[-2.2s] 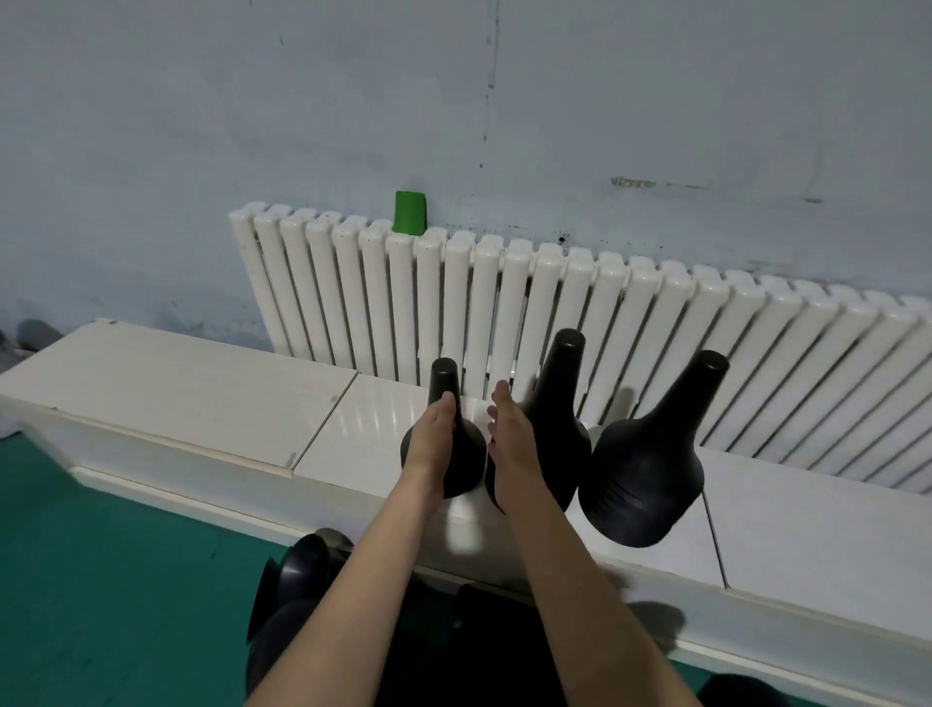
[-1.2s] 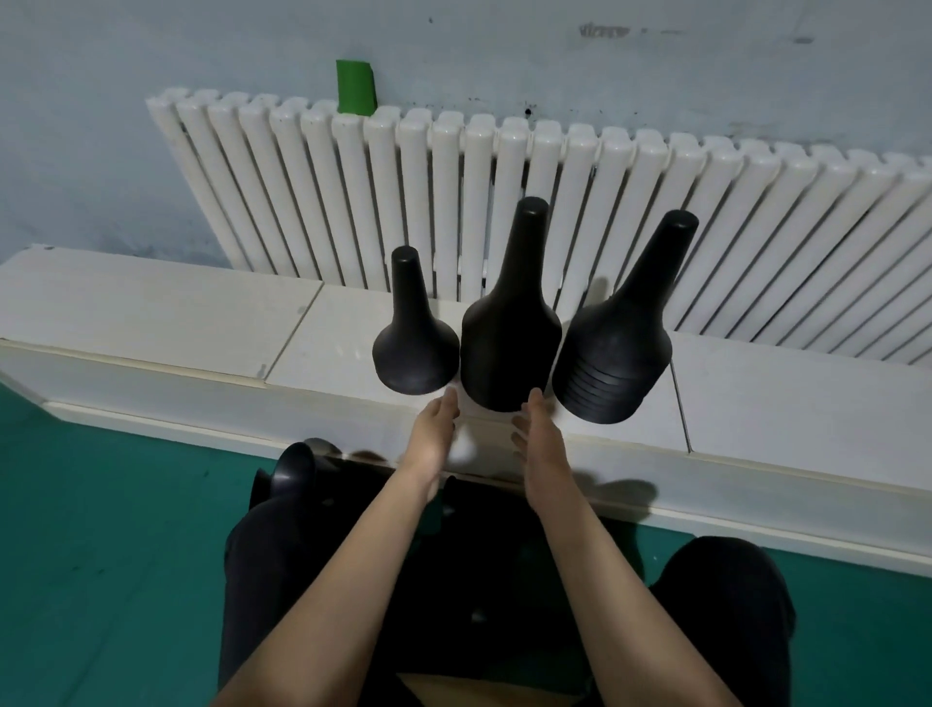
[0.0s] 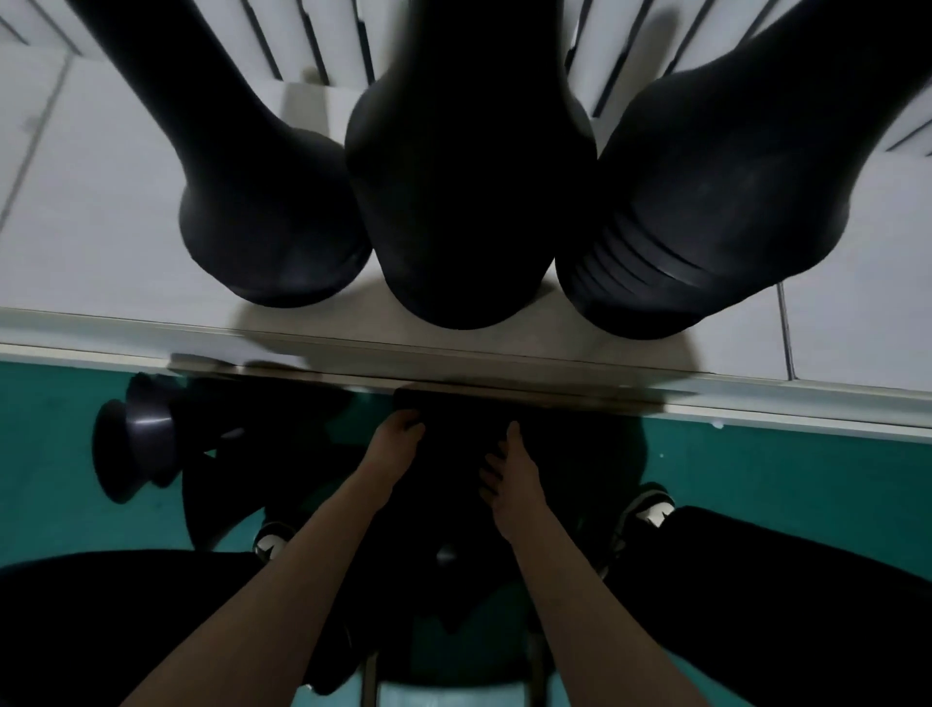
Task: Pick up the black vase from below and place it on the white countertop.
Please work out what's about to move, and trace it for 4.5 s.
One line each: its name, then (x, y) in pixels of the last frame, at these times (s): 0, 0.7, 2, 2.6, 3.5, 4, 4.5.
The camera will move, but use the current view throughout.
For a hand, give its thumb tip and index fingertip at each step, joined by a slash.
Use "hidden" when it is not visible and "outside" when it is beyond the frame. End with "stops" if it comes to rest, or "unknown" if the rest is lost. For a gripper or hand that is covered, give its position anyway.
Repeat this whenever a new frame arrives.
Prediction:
black long-necked vase: (454, 434) (464, 435) (349, 360) outside (247, 156) (256, 159) (250, 171)
left hand: (418, 427)/(418, 419) (427, 432)/(431, 427) (267, 468)/(225, 364) unknown
right hand: (509, 426)/(494, 448) (502, 428)/(486, 447) (259, 443)/(321, 363) unknown

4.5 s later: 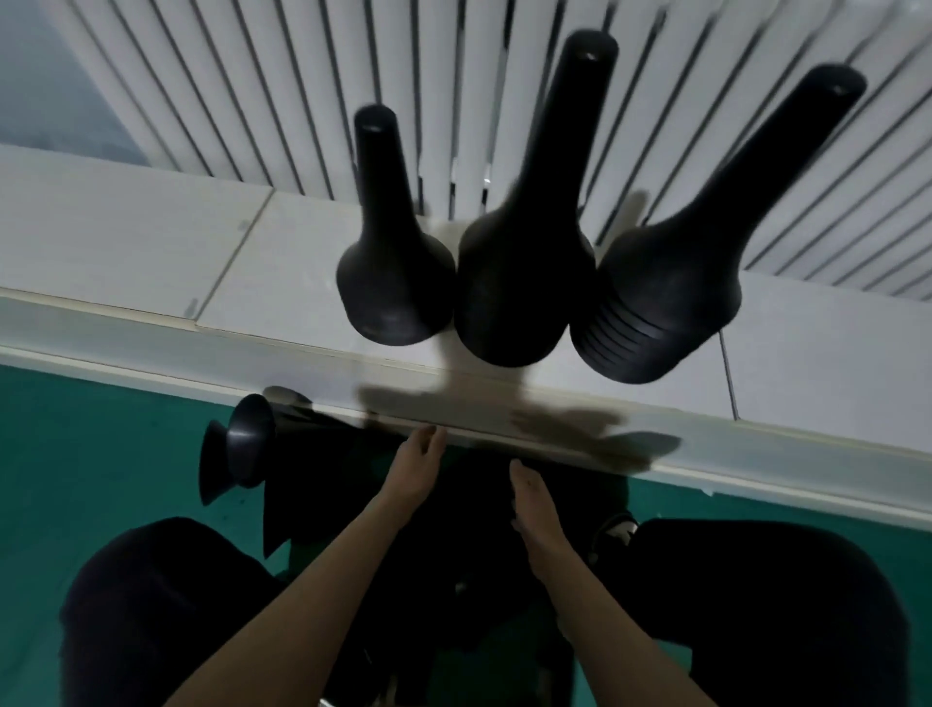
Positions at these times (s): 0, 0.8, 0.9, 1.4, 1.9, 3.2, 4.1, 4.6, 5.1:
black long-necked vase: (466, 590) (466, 590) (490, 605) (502, 556) (489, 496) (376, 304) (367, 65) (389, 212) (392, 246)
left hand: (446, 432)/(440, 432) (496, 535)/(485, 548) (497, 536)/(488, 555) (485, 525)/(491, 537) (462, 515)/(475, 508) (359, 367)/(326, 277) (363, 78)/outside (365, 186)/(359, 153) (372, 222)/(371, 200)
right hand: (513, 463)/(513, 472) (536, 543)/(506, 568) (539, 549)/(510, 575) (535, 527)/(507, 551) (507, 492)/(499, 519) (337, 322)/(384, 266) outside (383, 123)/(380, 149) (394, 186)/(388, 192)

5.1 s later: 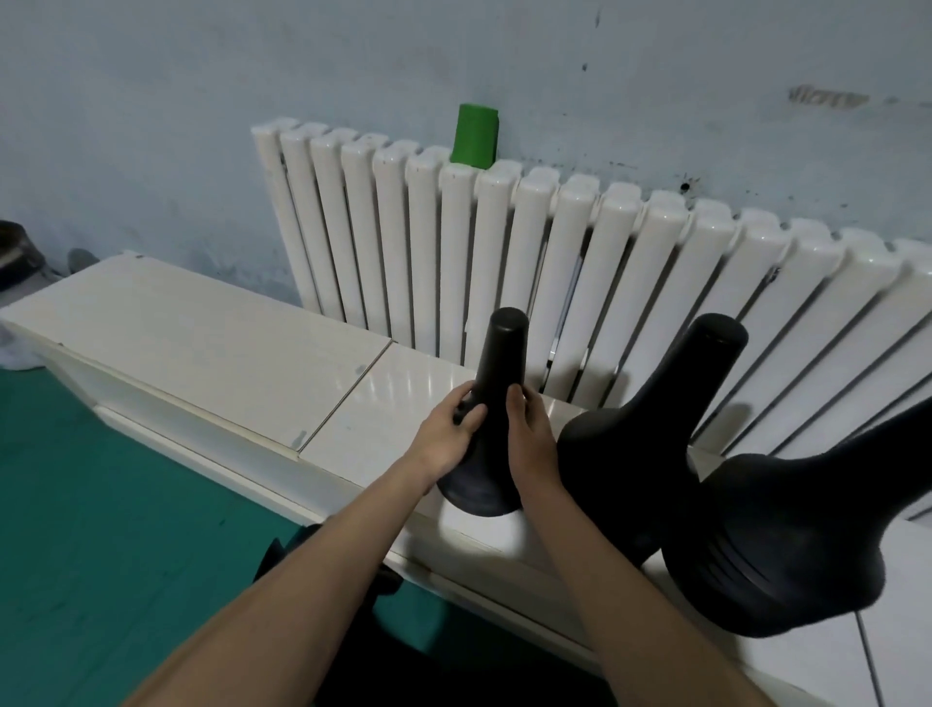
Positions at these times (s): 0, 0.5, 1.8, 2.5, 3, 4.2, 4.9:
black long-necked vase: (320, 570) (320, 570) (331, 568) (362, 577) (360, 576) (507, 325) (493, 412)
left hand: (482, 409)/(483, 386) (408, 474)/(414, 472) (339, 556)/(323, 552) (314, 572)/(328, 578) (287, 581)/(291, 565) (480, 375)/(502, 303) (485, 337)/(506, 348)
right hand: (510, 385)/(501, 384) (459, 493)/(460, 482) (365, 561)/(354, 588) (361, 565)/(340, 594) (348, 573)/(358, 583) (460, 326)/(517, 270) (526, 332)/(506, 340)

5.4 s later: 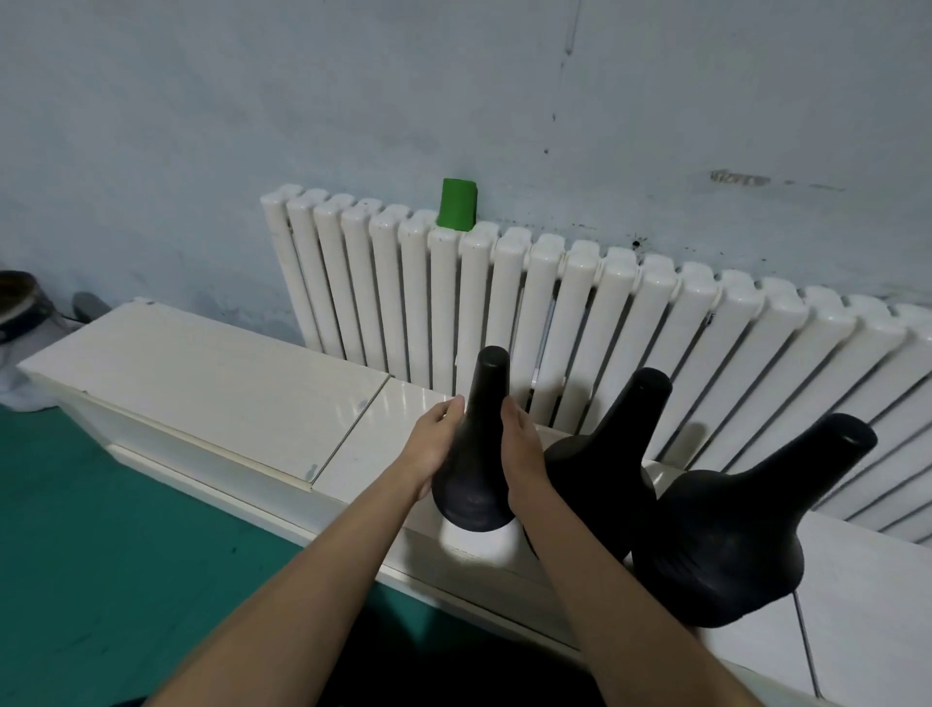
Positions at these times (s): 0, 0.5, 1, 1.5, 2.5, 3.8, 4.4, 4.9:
black long-necked vase: (294, 610) (294, 610) (294, 610) (294, 610) (304, 593) (312, 598) (350, 519) (407, 418)
left hand: (463, 398)/(474, 407) (360, 402)/(370, 411) (232, 447)/(258, 454) (225, 501)/(245, 507) (275, 577)/(267, 583) (248, 594)/(256, 596) (320, 538)/(303, 494) (388, 454)/(387, 392)
right hand: (501, 394)/(487, 403) (422, 406)/(416, 417) (316, 440)/(329, 439) (311, 482)/(320, 493) (329, 559)/(334, 582) (318, 576)/(324, 594) (352, 511)/(376, 494) (377, 416)/(414, 369)

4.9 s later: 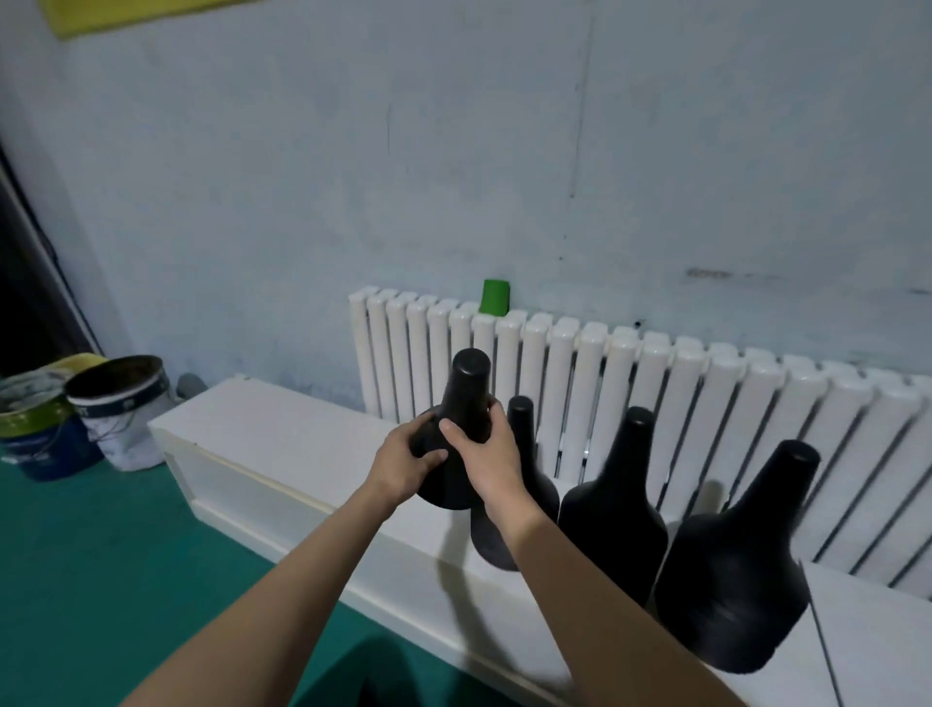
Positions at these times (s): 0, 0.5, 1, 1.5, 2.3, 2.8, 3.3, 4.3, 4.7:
black long-necked vase: (457, 437) (523, 396) (519, 463) (516, 474) stops
black long-necked vase: outside outside outside outside outside outside outside outside (418, 706)
left hand: (445, 455)/(445, 413) (513, 394)/(515, 372) (508, 419)/(518, 414) (505, 434)/(517, 443) (427, 483)/(435, 500) (385, 540)/(391, 557) (380, 623)/(381, 639) outside/(381, 700) (369, 681)/(391, 669)
right hand: (440, 422)/(464, 396) (519, 358)/(521, 353) (533, 399)/(520, 411) (532, 425)/(519, 438) (482, 481)/(478, 497) (445, 543)/(449, 563) (438, 626)/(439, 653) (431, 701)/outside (426, 654)/(420, 687)

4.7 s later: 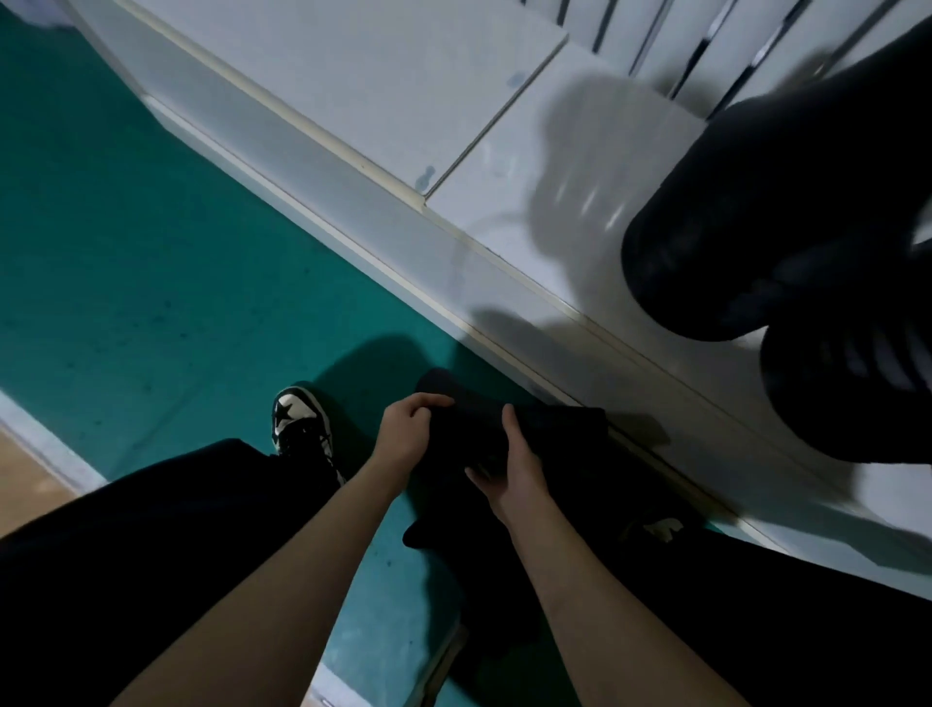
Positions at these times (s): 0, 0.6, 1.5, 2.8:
black long-necked vase: (473, 433) (535, 401) hidden outside
left hand: (417, 418)/(448, 409) (512, 390)/(500, 342) unknown
right hand: (499, 404)/(483, 430) (558, 387)/(568, 374) unknown

